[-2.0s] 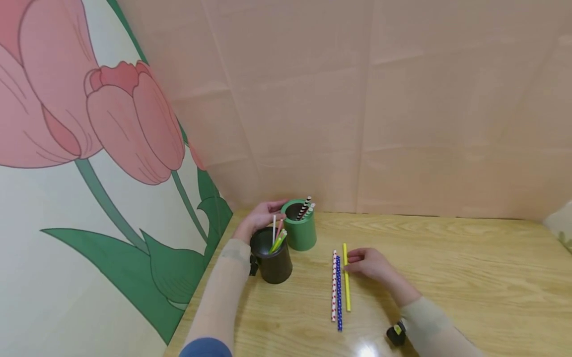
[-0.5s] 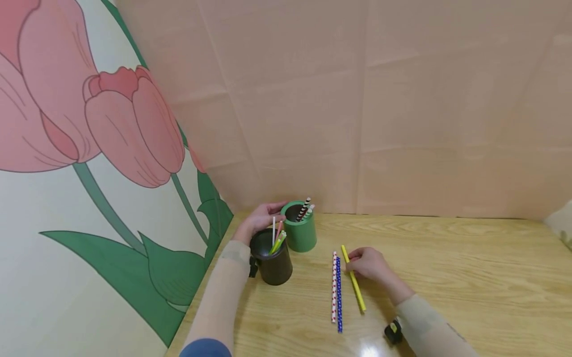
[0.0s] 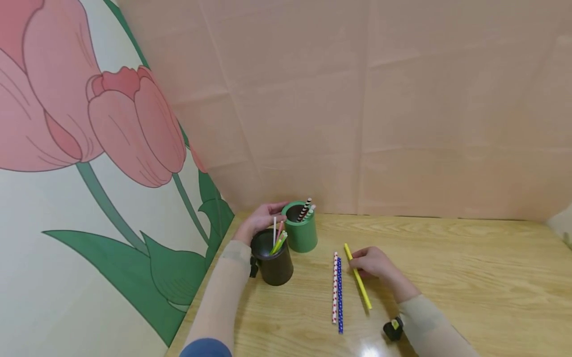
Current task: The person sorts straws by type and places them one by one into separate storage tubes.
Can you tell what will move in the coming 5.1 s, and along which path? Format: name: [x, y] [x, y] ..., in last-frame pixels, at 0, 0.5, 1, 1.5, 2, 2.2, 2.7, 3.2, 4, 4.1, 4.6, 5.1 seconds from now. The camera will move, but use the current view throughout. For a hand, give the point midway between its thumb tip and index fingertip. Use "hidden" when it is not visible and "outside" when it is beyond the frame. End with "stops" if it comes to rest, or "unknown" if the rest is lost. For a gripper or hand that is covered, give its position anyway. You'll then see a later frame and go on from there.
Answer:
yellow straw: [357, 276] [355, 268] [349, 227] [328, 212] [322, 206] [320, 204] [312, 206] [311, 208] [306, 215] stops
right hand: [362, 262] [364, 253] [365, 216] [345, 203] [337, 198] [334, 197] [329, 197] [324, 200] [330, 200] [331, 201] [344, 222] [349, 260]

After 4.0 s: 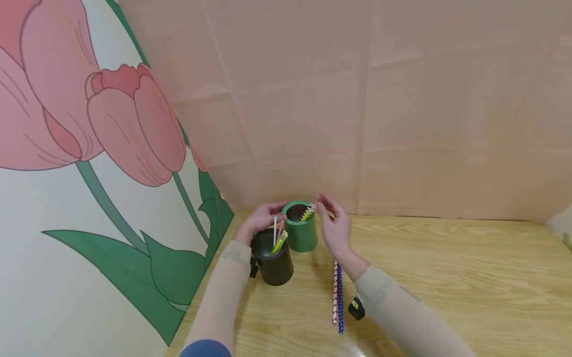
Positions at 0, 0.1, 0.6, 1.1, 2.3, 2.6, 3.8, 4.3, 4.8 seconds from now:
blue straw with white dots: [341, 296] [341, 296] [341, 296] [341, 296] [344, 296] [345, 296] [352, 289] [352, 288] [346, 254]
right hand: [331, 199] [332, 201] [344, 221] [350, 259] [351, 278] [351, 279] [358, 273] [359, 273] [356, 239]

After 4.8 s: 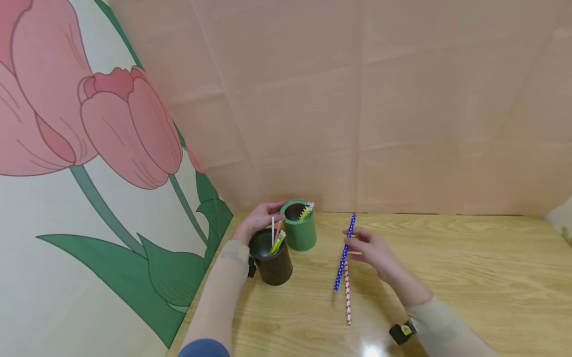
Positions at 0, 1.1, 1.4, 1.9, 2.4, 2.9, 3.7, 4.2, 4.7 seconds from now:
blue straw with white dots: [345, 251] [306, 199] [303, 211] stops
white straw with red pattern: [347, 288] [347, 288] [347, 288] [347, 288] [347, 288] [393, 289] [395, 291] [400, 288] [381, 257]
right hand: [355, 236] [317, 189] [318, 189] [330, 192] [386, 238] [401, 272] [400, 277] [405, 270] [393, 239]

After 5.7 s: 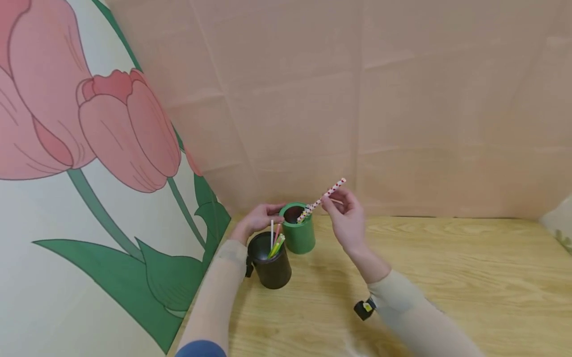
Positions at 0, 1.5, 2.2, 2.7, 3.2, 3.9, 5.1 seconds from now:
white straw with red pattern: [321, 200] [304, 207] [305, 208] [306, 208] [298, 215] stops
right hand: [336, 195] [316, 203] [316, 204] [317, 204] [317, 204] [333, 200] [357, 204]

